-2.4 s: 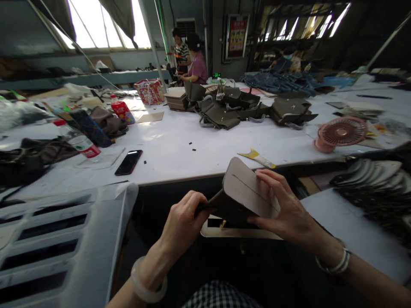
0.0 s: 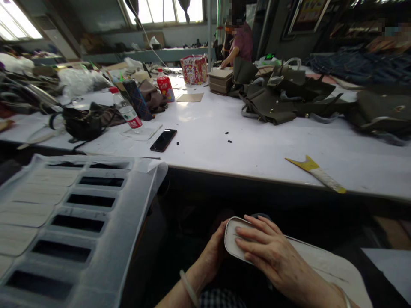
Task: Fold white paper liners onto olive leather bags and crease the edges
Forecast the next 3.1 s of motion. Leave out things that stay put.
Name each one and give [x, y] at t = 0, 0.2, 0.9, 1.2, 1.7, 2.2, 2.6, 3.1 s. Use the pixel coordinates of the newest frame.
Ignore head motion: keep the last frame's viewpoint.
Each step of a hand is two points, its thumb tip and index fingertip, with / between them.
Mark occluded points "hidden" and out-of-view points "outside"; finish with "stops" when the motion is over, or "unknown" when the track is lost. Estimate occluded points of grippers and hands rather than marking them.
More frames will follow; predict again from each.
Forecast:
olive leather bag with white paper liner: [292, 261] [291, 261] [292, 261] [296, 260] [298, 261] stops
left hand: [222, 222]/[238, 224] [221, 222]/[237, 223] [223, 214]/[241, 222] [230, 217]/[240, 222] [233, 231]/[217, 244] [231, 233]/[217, 245] [233, 231]/[220, 244] [227, 222]/[230, 221]
right hand: [246, 252]/[233, 243] [244, 248]/[230, 242] [250, 245]/[236, 236] [252, 246]/[235, 234] [248, 246]/[234, 236] stops

